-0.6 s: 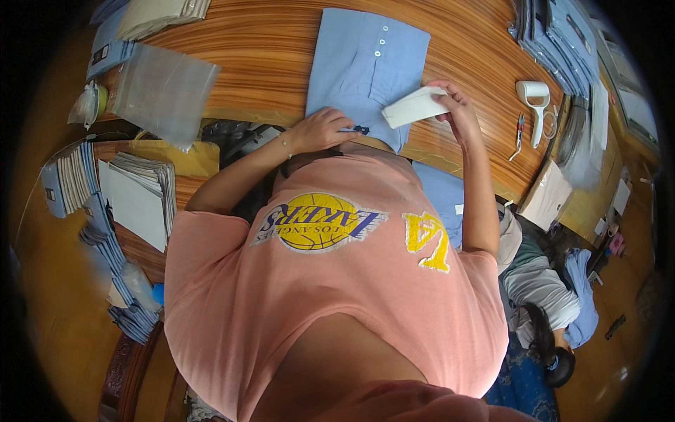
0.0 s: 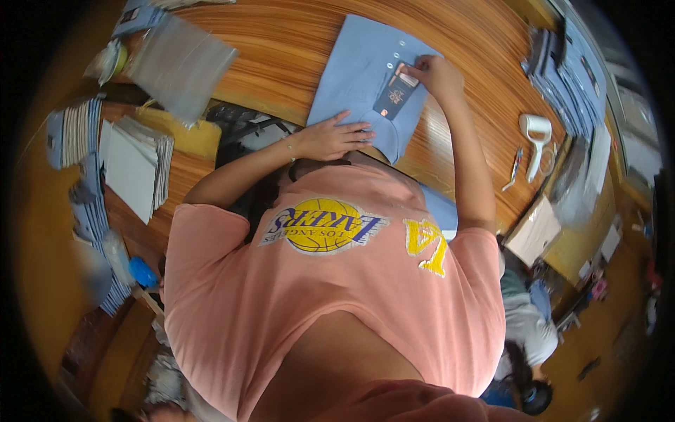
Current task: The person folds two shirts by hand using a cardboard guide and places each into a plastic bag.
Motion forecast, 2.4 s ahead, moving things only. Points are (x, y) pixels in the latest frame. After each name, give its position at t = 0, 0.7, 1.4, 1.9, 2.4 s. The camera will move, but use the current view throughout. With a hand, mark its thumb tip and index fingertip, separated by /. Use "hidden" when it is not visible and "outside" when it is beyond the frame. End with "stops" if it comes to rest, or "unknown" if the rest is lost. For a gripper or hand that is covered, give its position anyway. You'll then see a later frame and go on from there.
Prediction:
clear plastic bag: (181, 68) (181, 64) (178, 55) (396, 1) outside
left hand: (343, 153)/(368, 147) (213, 64)/(210, 69) outside (360, 14)/(367, 14) outside
right hand: (404, 71)/(421, 70) (255, 94)/(258, 86) (243, 41)/(241, 45) (438, 33)/(437, 33) (459, 45)/(455, 45)

